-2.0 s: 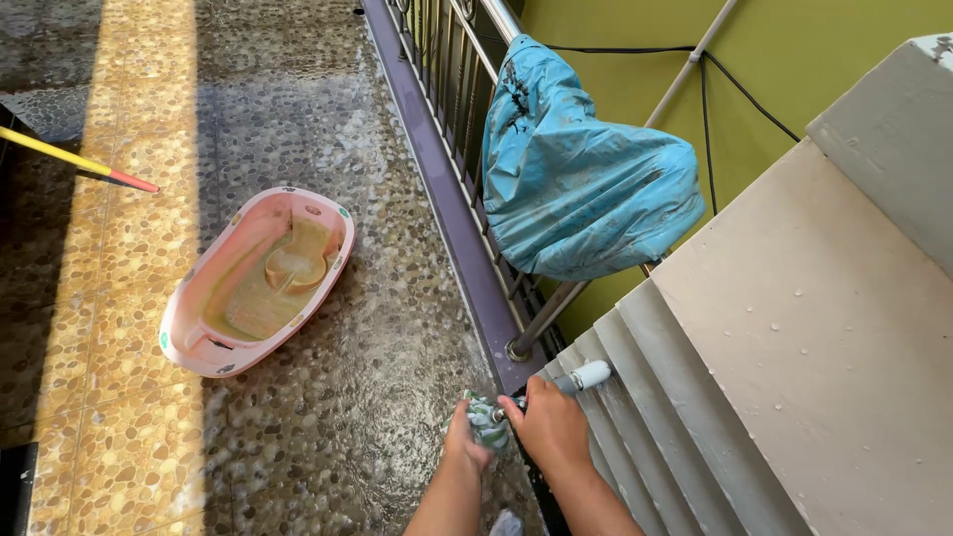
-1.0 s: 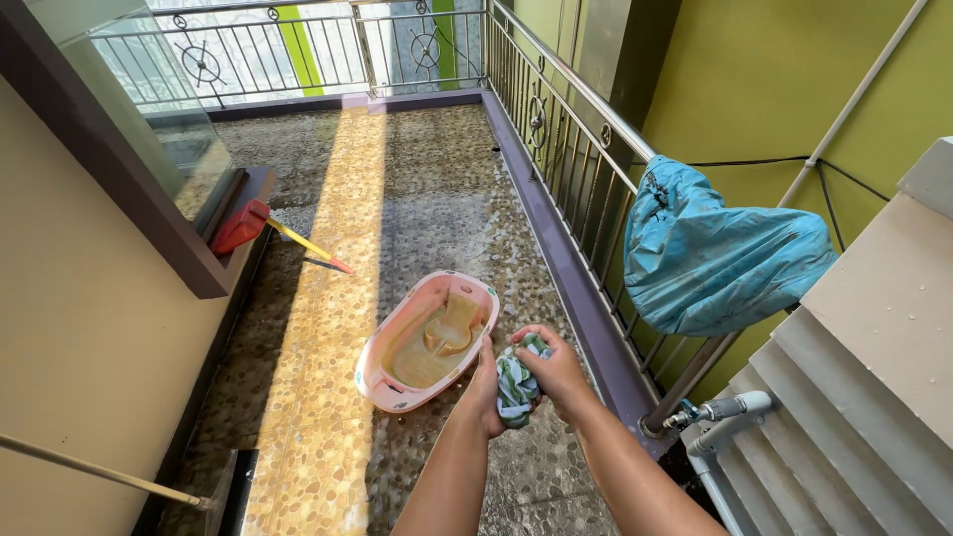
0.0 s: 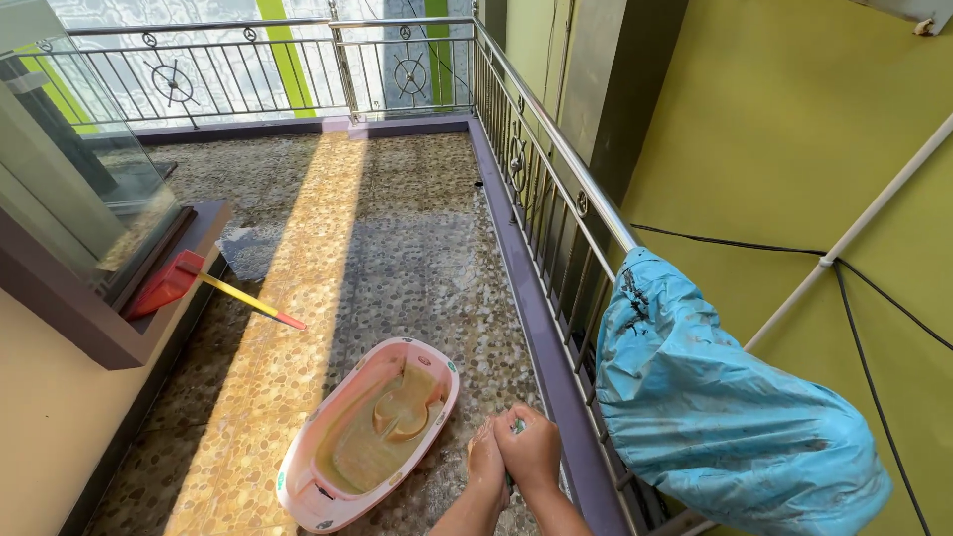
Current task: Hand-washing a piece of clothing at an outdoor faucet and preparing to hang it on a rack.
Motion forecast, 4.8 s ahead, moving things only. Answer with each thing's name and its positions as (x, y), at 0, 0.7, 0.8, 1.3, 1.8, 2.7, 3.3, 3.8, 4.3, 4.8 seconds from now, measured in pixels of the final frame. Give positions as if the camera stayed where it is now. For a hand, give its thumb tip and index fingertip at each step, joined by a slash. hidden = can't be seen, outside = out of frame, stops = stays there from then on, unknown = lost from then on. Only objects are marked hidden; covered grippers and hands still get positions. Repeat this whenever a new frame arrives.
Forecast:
green and white striped garment: (515, 432) (524, 316) (522, 297) (490, 239) (498, 197) (471, 164) (477, 127) (460, 104) (442, 112) (424, 89)
left hand: (492, 417)/(504, 420) (510, 311)/(519, 321) (509, 293)/(516, 301) (472, 230)/(476, 221) (488, 194)/(480, 189) (470, 136)/(466, 138) (462, 124)/(455, 134) (433, 117)/(428, 117) (413, 121)/(427, 131) (390, 83)/(390, 90)
right hand: (499, 418)/(512, 425) (506, 296)/(517, 304) (505, 277)/(516, 284) (509, 220)/(505, 222) (524, 186)/(519, 171) (473, 152)/(477, 148) (484, 92)/(487, 90) (479, 77)/(478, 80) (446, 71)/(446, 74) (444, 67)/(445, 64)

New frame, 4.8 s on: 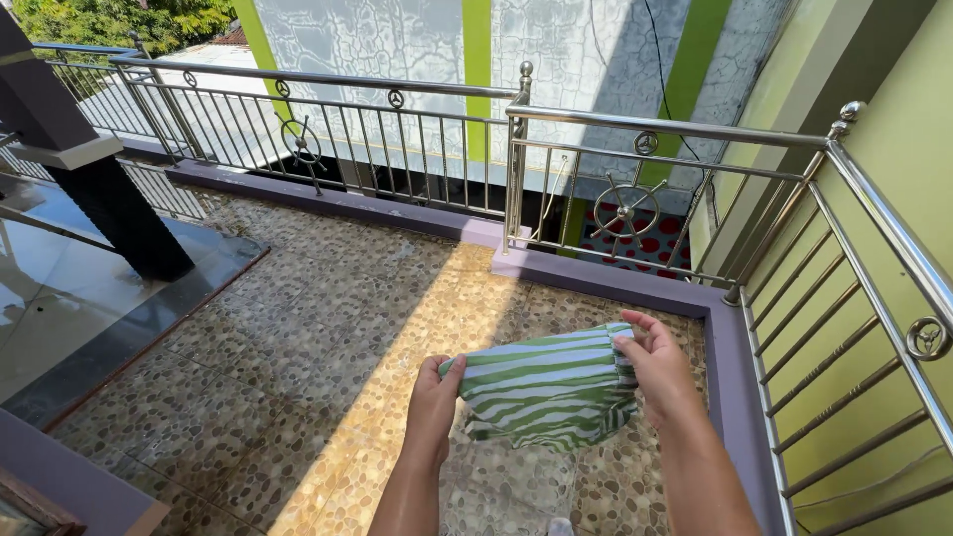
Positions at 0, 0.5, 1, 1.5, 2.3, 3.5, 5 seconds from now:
green and white striped garment: (545, 390) (523, 303) (506, 280) (427, 234) (368, 193) (283, 154) (194, 113)
left hand: (460, 359)/(459, 363) (454, 295)/(436, 292) (427, 257)/(415, 260) (371, 243)/(361, 230) (324, 215)/(319, 212) (276, 151)/(273, 151) (156, 105)/(159, 105)
right hand: (619, 337)/(625, 315) (589, 264)/(588, 252) (560, 230)/(553, 224) (472, 211)/(466, 197) (377, 152)/(371, 137) (272, 138)/(268, 138) (236, 88)/(239, 93)

